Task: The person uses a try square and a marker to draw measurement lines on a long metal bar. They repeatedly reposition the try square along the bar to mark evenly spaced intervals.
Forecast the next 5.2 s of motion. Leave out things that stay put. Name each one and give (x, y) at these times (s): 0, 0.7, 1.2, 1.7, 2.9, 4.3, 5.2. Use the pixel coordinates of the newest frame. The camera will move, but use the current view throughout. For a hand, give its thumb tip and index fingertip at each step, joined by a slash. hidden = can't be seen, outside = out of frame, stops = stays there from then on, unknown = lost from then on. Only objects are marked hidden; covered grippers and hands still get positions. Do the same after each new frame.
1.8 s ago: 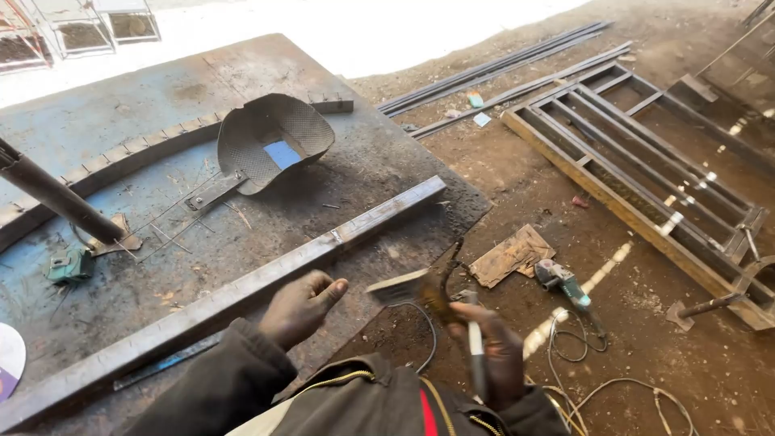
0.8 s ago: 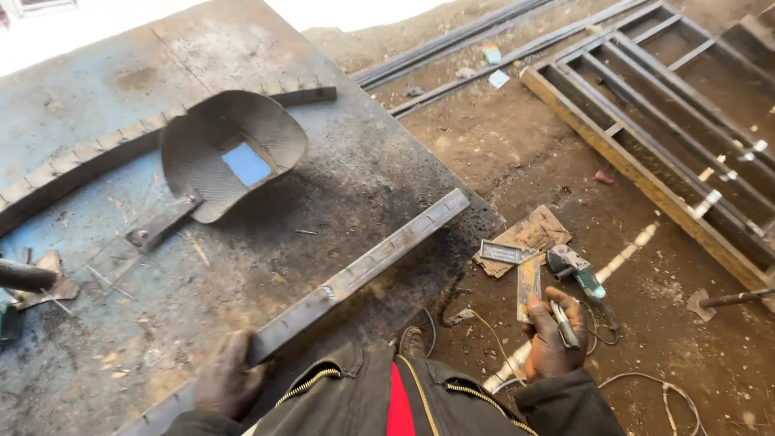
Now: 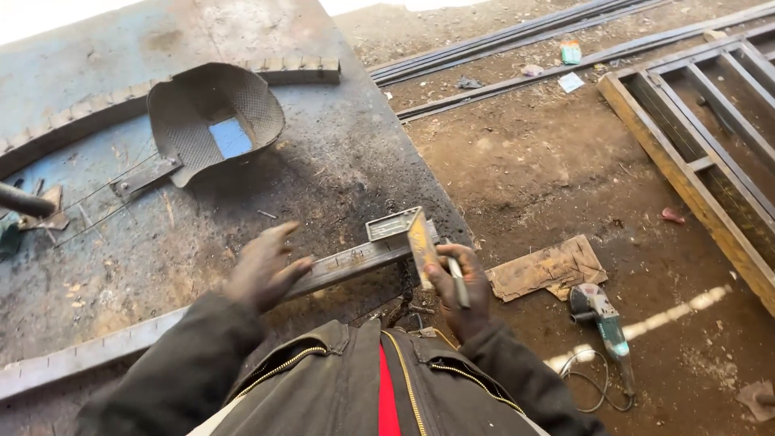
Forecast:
try square with yellow blade: (419, 239) (391, 235) (404, 236) (402, 236) (399, 236) (397, 238) (377, 248)
black and silver marker: (459, 283) (495, 345) (525, 268) (510, 244) (447, 229) (452, 241) (434, 240)
left hand: (314, 263)/(298, 224) (370, 232)/(368, 212) (385, 234)/(382, 210) (385, 235)/(381, 212) (386, 231)/(380, 213) (383, 233)/(378, 214) (362, 241)/(356, 222)
right hand: (424, 265)/(434, 250) (473, 319)/(484, 304) (502, 253)/(493, 238) (483, 243)/(483, 248) (440, 229)/(437, 220) (444, 243)/(442, 242) (427, 244)/(425, 235)

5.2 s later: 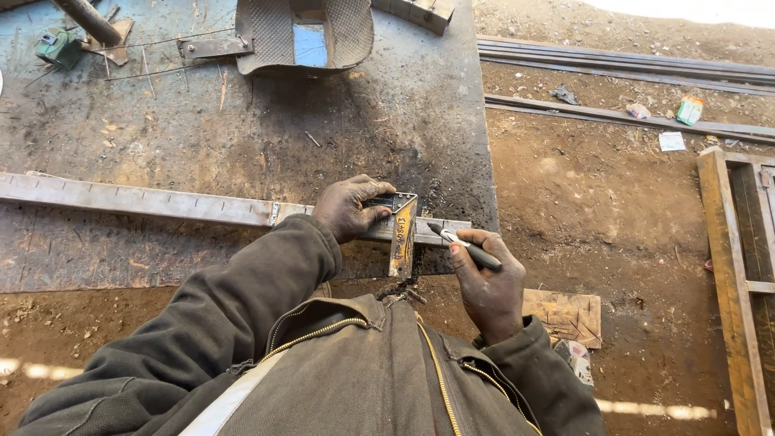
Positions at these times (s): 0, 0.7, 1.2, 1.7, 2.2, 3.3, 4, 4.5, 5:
try square with yellow blade: (403, 224) (402, 223) (354, 220) (360, 217) (370, 218) (370, 216) (339, 216) stops
black and silver marker: (465, 246) (440, 266) (467, 284) (417, 308) (422, 275) (400, 236) (402, 267) (371, 234) (360, 262)
left hand: (392, 211)/(394, 189) (390, 211)/(393, 189) (335, 209)/(347, 186) (344, 208)/(353, 183) (354, 206)/(361, 183) (355, 203)/(359, 180) (319, 204)/(328, 181) stops
right hand: (456, 247)/(458, 237) (425, 263)/(428, 257) (456, 282)/(454, 275) (406, 303)/(410, 294) (414, 272)/(418, 264) (392, 233)/(393, 225) (393, 266)/(397, 257) (363, 232)/(369, 219) (345, 261)/(350, 254)

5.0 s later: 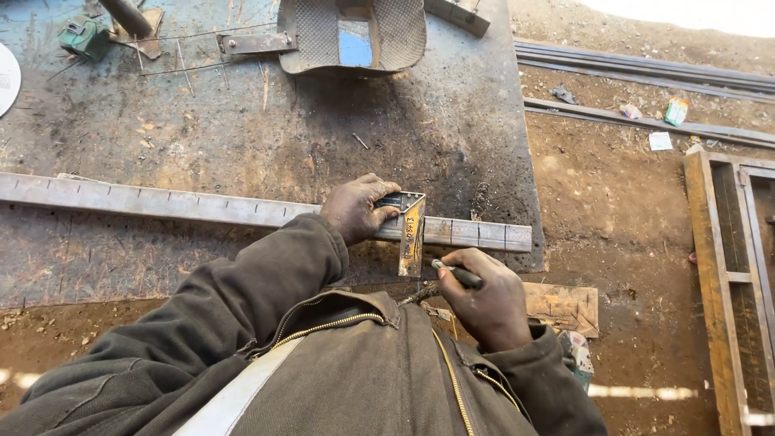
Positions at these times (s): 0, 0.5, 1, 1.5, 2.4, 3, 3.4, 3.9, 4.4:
try square with yellow blade: (412, 223) (382, 222) (383, 221) (383, 221) (359, 219) (357, 219) (356, 220) (356, 220) (315, 216)
black and silver marker: (455, 272) (462, 272) (451, 267) (425, 235) (431, 265) (408, 244) (394, 236) (390, 242) (422, 260)
left hand: (397, 215)/(401, 190) (365, 211)/(371, 187) (366, 210)/(371, 187) (368, 208)/(373, 185) (341, 209)/(345, 184) (342, 206)/(344, 182) (340, 205)/(344, 182) (340, 205)/(344, 181) (293, 206)/(296, 181)
right hand: (441, 271)/(443, 264) (453, 272)/(453, 263) (441, 264)/(443, 255) (417, 234)/(419, 221) (422, 265)/(424, 254) (401, 243)/(402, 234) (384, 233)/(386, 221) (380, 242)/(380, 233) (412, 259)/(411, 250)

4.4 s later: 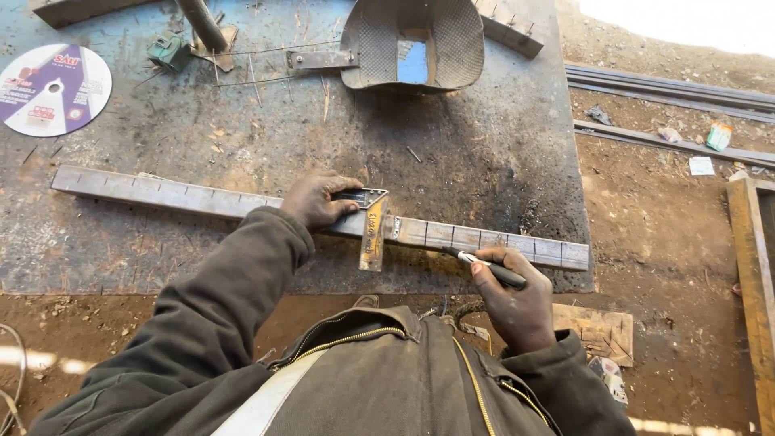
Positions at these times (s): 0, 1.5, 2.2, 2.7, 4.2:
try square with yellow blade: (373, 220) (359, 219) (353, 213) (352, 212) (321, 209)
black and silver marker: (488, 268) (453, 247) (383, 226) (383, 241) (351, 228)
left hand: (353, 210)/(357, 186) (341, 210)/(345, 190) (338, 202)/(343, 179) (337, 200)/(343, 177) (304, 197)/(311, 174)
right hand: (478, 266)/(477, 257) (438, 242)/(446, 231) (377, 225)/(383, 216) (373, 241)/(375, 231) (344, 231)/(349, 219)

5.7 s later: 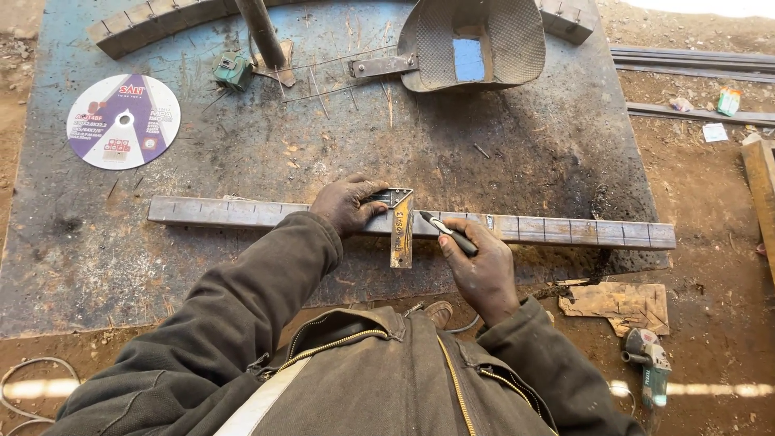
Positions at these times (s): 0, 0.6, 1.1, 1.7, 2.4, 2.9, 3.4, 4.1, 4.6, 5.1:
try square with yellow blade: (401, 218) (402, 221) (370, 218) (362, 216) (369, 216) (372, 213) (365, 214) (346, 215) stops
black and silver marker: (449, 234) (471, 262) (513, 261) (432, 306) (440, 277) (406, 224) (416, 252) (396, 253) (369, 229) (376, 259)
left hand: (384, 206)/(387, 185) (384, 210)/(387, 187) (355, 208)/(357, 186) (343, 206)/(346, 182) (349, 207)/(353, 183) (354, 207)/(357, 181) (348, 210)/(351, 187) (325, 203)/(329, 180) (326, 204)/(329, 180) (318, 208)/(322, 186)
right hand: (446, 237)/(445, 226) (463, 268)/(459, 256) (509, 266)/(503, 258) (426, 311)/(431, 295) (433, 280)/(438, 266) (399, 225)/(401, 215) (407, 257)/(410, 245) (389, 259)/(391, 246) (362, 232)/(364, 218) (369, 267)/(371, 256)

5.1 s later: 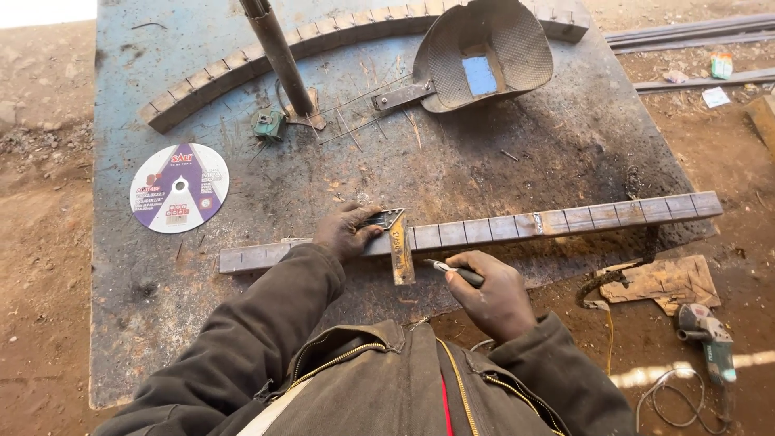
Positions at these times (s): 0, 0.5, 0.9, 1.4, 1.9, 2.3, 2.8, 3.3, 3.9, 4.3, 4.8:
try square with yellow blade: (398, 236) (378, 239) (378, 238) (379, 239) (359, 244) (344, 246) (344, 242) (345, 242) (323, 246) stops
black and silver marker: (454, 271) (442, 266) (414, 242) (418, 272) (442, 287) (387, 309) (373, 268) (370, 277) (355, 281) (341, 257) (337, 263)
left hand: (376, 235)/(376, 214) (360, 234)/(360, 213) (359, 234)/(360, 211) (361, 234)/(360, 211) (339, 241)/(339, 218) (322, 239)/(313, 215) (325, 239)/(325, 217) (326, 239)/(327, 217) (303, 240)/(304, 218) stops
right hand: (450, 279)/(447, 269) (438, 270)/(435, 259) (407, 245)/(407, 233) (411, 277)/(410, 267) (438, 290)/(438, 275) (381, 315)/(384, 304) (367, 275)/(372, 264) (360, 281)/(365, 274) (348, 286)/(351, 274) (334, 263)/(340, 251) (329, 275)/(334, 265)

